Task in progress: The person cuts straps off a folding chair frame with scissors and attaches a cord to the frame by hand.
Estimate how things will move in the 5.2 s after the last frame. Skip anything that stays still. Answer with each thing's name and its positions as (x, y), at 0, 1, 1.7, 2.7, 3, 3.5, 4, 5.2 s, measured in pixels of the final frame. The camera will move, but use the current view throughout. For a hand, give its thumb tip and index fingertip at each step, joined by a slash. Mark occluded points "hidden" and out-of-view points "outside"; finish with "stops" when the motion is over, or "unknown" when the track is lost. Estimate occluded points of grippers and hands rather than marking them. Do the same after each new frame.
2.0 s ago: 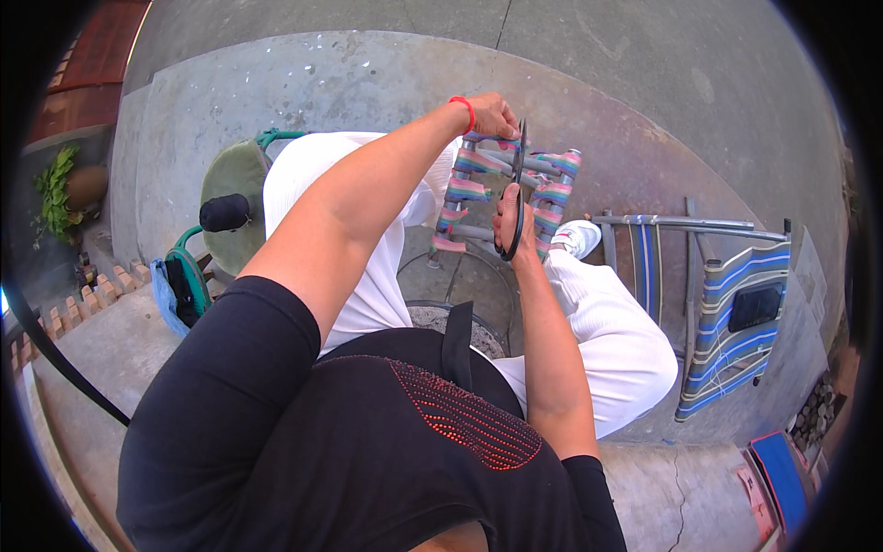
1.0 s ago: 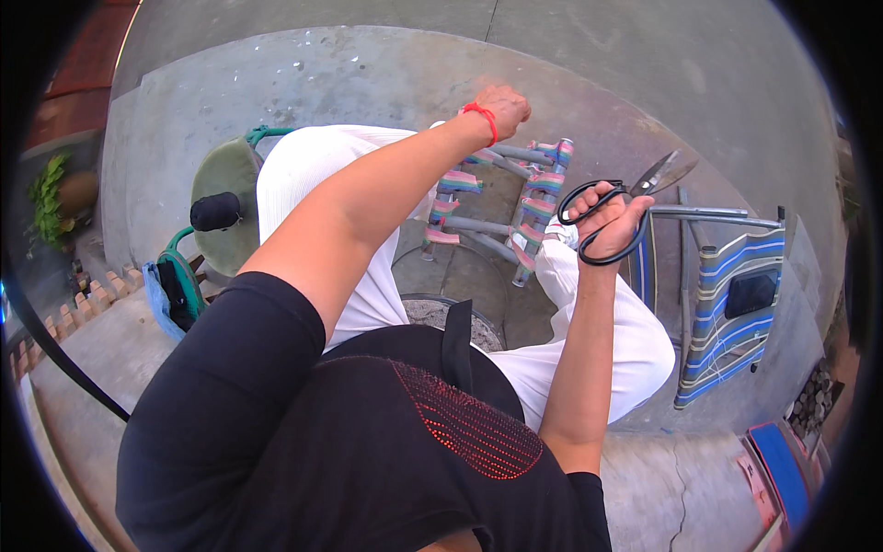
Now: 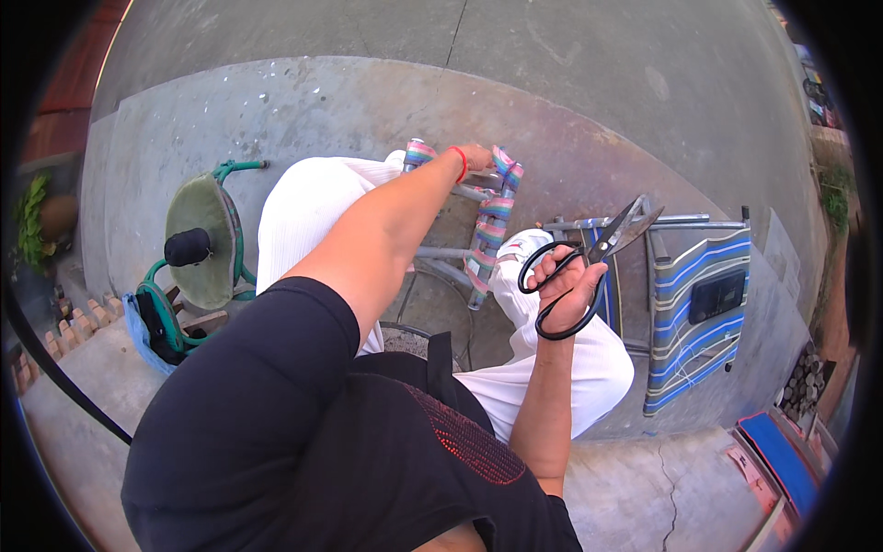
black-handled scissors: (593, 255) (534, 233) (489, 224) (487, 212) (488, 213) (582, 230) (583, 242) (565, 234)
left hand: (496, 170)/(497, 172) (498, 155)/(497, 156) (480, 162)/(482, 161) (484, 164)/(484, 165) (484, 164)/(485, 165) (477, 178)/(488, 174) (498, 209)/(506, 205) (473, 168)/(475, 169)
right hand: (612, 270)/(560, 260) (537, 236)/(510, 258) (489, 223)/(474, 259) (492, 206)/(477, 240) (491, 208)/(479, 243) (605, 226)/(558, 235) (607, 243)/(558, 248) (566, 232)/(536, 250)

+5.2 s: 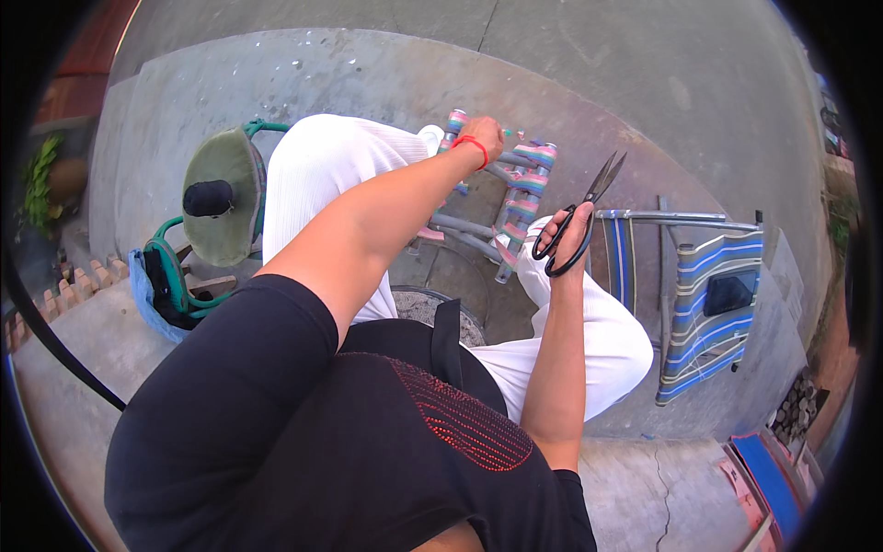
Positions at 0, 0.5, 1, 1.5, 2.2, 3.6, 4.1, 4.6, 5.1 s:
black-handled scissors: (586, 206) (600, 213) (706, 272) (242, 249) (208, 236) hidden (202, 256) stops
pink striped fabric strap: hidden hidden hidden hidden hidden (505, 250) (505, 250) (493, 257) (484, 239)
left hand: (494, 141)/(496, 142) (521, 149)/(517, 149) (573, 246)/(574, 217) (223, 266)/(247, 271) (198, 236)/(205, 238) (448, 222)/(451, 217) (437, 219)/(439, 212) (422, 215)/(426, 196) (429, 222)/(432, 212)
right hand: (588, 203)/(557, 220) (593, 209)/(572, 232) (685, 293)/(715, 297) (275, 338)/(242, 285) (604, 226)/(604, 215) (533, 218)/(530, 216) (512, 228)/(525, 224) (497, 249)/(501, 243) (494, 248)/(497, 241)

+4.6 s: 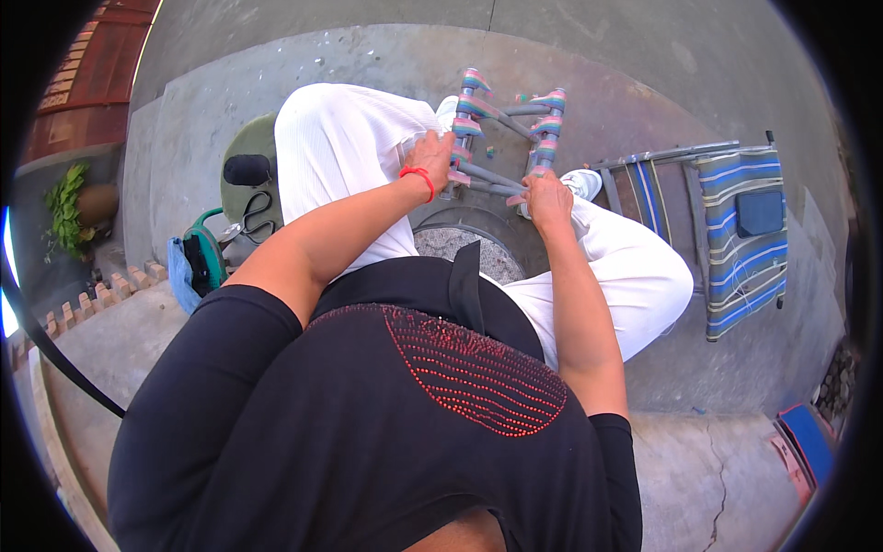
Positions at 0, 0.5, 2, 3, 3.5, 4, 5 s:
pink striped fabric strap: (520, 199) (509, 180) (490, 180) (494, 185) (494, 184) (497, 183) (501, 181)
left hand: (448, 168)/(449, 151) (456, 177)/(458, 168) (469, 174)/(466, 176) (480, 181)/(482, 182) (480, 181)/(486, 182) (488, 186)/(489, 181) (493, 184)/(492, 178)
right hand: (524, 194)/(527, 188) (520, 191)/(523, 185) (507, 186)/(507, 182) stops

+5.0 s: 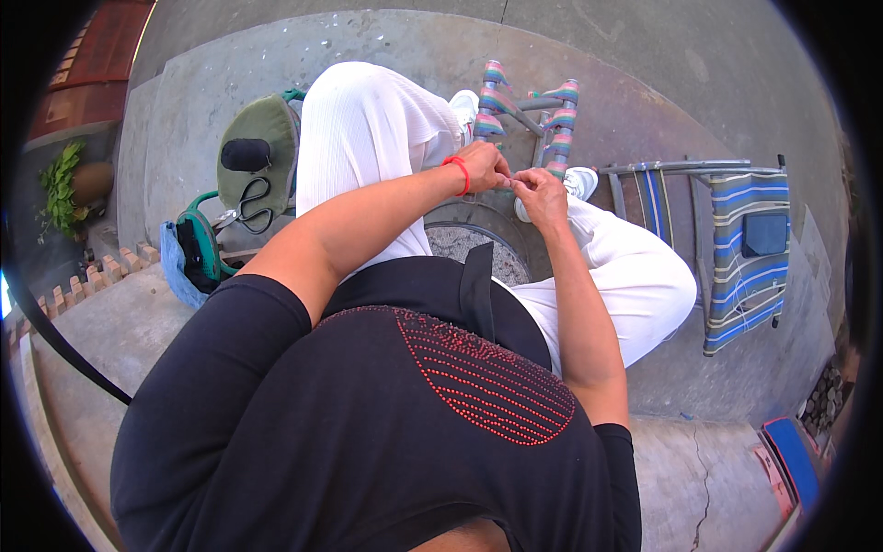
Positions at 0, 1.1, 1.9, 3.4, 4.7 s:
right hand: (514, 184)/(516, 179) (762, 281)/(761, 277) (520, 196)/(520, 191) (519, 179)/(521, 174) (517, 185)/(518, 184)

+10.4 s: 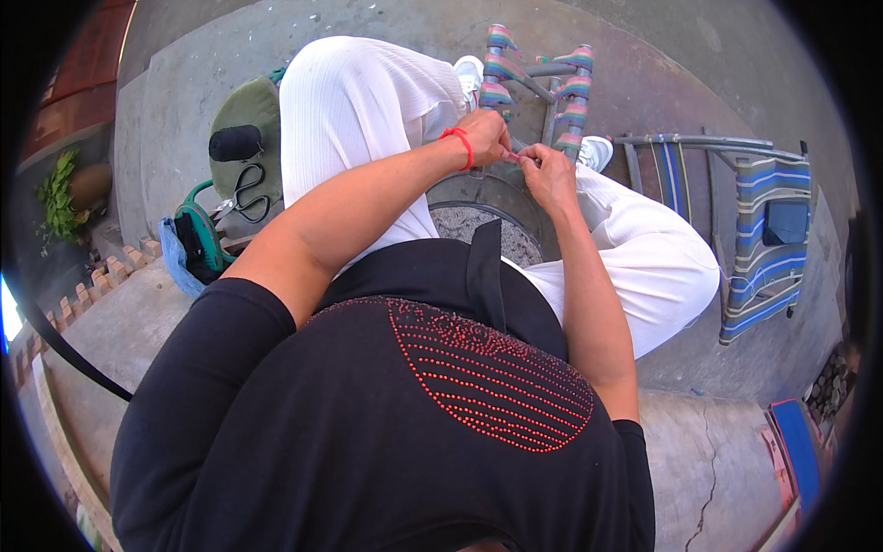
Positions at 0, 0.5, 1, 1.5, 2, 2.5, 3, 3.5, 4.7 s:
right hand: (524, 157)/(523, 156) (524, 158)/(524, 155) (526, 159)/(523, 155) (524, 159)/(522, 155) (522, 161)/(522, 156) (521, 156)/(523, 154) (535, 168)/(538, 169) (531, 169)/(532, 166) (531, 160)/(533, 158)

